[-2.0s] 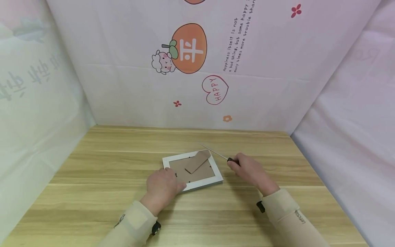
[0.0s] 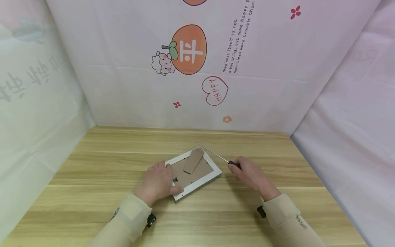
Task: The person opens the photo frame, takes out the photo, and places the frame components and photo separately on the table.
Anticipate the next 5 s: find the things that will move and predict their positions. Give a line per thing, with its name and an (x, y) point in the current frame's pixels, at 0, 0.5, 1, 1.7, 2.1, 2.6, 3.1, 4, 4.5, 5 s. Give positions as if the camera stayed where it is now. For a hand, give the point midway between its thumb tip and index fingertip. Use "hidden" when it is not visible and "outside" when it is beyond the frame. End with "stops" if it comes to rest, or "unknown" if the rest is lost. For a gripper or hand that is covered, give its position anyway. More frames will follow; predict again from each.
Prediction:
left hand: (179, 180) (180, 185) (182, 186) (181, 195) (180, 196) (179, 194) (181, 195) (182, 190) (185, 195) (185, 193)

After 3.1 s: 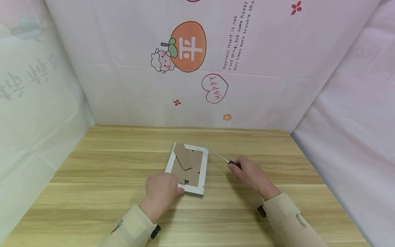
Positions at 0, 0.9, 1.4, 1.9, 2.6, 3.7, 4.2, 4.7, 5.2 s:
left hand: (181, 194) (182, 188) (185, 193) (185, 192) (182, 180) (182, 177) stops

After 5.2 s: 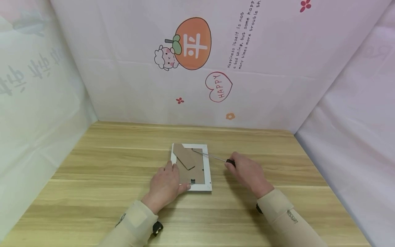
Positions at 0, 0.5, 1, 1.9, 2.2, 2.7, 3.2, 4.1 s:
black-handled screwdriver: (222, 160) (222, 158) (223, 155) (223, 158) (222, 155) (221, 148) (221, 145) (223, 154)
right hand: (233, 165) (233, 163) (234, 158) (233, 161) (233, 158) (233, 149) (232, 145) (234, 155)

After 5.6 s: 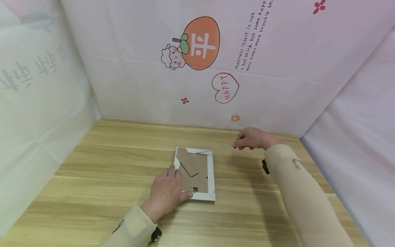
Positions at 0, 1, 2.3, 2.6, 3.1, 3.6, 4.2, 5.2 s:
black-handled screwdriver: (226, 147) (228, 153) (226, 144) (227, 145) (228, 153) (232, 154) stops
left hand: (189, 183) (189, 183) (189, 183) (189, 184) (189, 183) (189, 184) (188, 184) (184, 190)
right hand: (239, 146) (240, 154) (237, 144) (239, 146) (244, 157) (243, 160) stops

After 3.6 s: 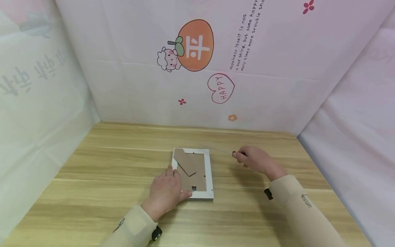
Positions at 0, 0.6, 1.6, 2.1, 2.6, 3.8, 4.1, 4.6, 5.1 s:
left hand: (187, 182) (186, 182) (182, 188) (177, 181) (179, 181) (181, 184) (181, 184) (182, 186) (185, 194)

